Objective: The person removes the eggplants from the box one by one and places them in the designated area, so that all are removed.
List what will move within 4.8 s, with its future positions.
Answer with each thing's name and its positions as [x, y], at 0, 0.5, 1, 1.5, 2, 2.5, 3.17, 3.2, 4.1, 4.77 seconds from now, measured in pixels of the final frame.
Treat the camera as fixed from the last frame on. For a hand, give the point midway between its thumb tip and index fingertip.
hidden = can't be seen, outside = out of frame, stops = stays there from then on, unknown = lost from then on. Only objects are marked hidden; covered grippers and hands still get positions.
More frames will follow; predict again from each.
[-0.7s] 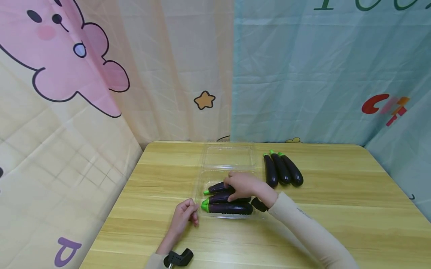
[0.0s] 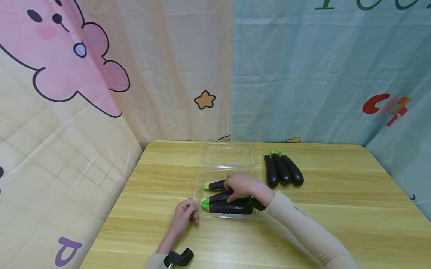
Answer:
dark purple eggplant with green stem: [228, 197] [228, 197] [228, 195] [227, 192] [227, 191] [228, 189] [229, 184] [229, 184] [235, 176] [243, 172]
right hand: [227, 198] [229, 198] [228, 196] [226, 193] [226, 192] [227, 190] [225, 184] [225, 183] [232, 175] [240, 170]

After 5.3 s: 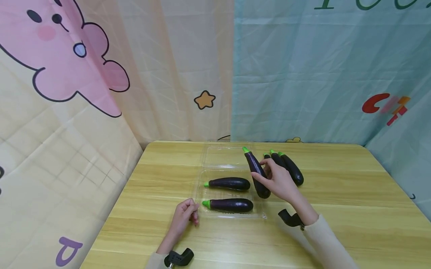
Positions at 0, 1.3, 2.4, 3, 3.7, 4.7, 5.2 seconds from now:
dark purple eggplant with green stem: [257, 173] [278, 202] [282, 212] [282, 213] [283, 213] [282, 220] [282, 220]
right hand: [254, 170] [277, 199] [279, 208] [280, 207] [280, 203] [242, 181] [227, 186]

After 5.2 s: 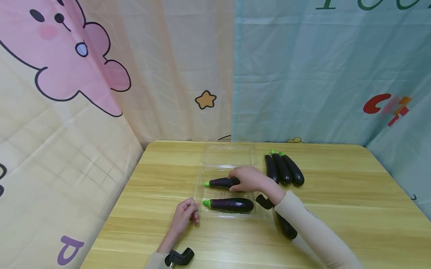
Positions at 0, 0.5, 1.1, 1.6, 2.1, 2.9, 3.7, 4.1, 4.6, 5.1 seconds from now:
dark purple eggplant with green stem: [229, 183] [229, 182] [228, 186] [228, 187] [228, 187] [230, 180] [232, 174] [237, 173] [248, 171] [266, 174]
right hand: [228, 186] [227, 186] [226, 187] [226, 189] [226, 190] [227, 183] [228, 175] [234, 174] [245, 172] [264, 173]

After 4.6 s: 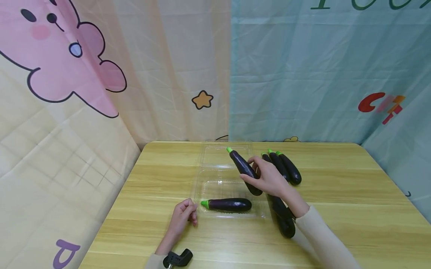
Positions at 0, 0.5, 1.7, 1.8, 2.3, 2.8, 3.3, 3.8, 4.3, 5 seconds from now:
dark purple eggplant with green stem: [246, 171] [263, 174] [306, 203] [307, 206] [305, 212] [301, 209] [298, 207] stops
right hand: [243, 172] [262, 173] [294, 198] [294, 199] [292, 203] [292, 203] [292, 206] stops

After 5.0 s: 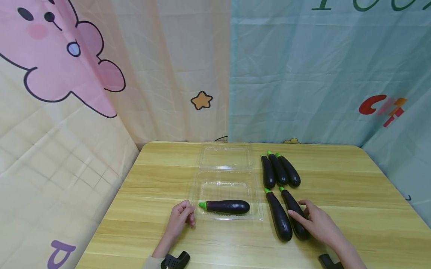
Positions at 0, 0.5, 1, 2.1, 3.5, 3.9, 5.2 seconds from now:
right hand: [294, 208] [296, 208] [296, 208] [265, 184] [223, 191] [219, 195] [216, 203]

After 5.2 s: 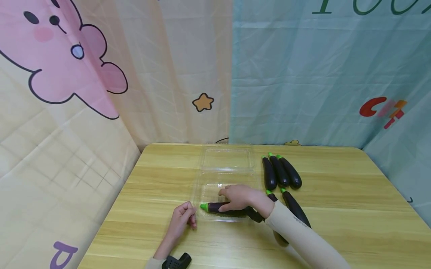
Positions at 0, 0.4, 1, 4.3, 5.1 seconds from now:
right hand: [218, 205] [221, 209] [222, 210] stops

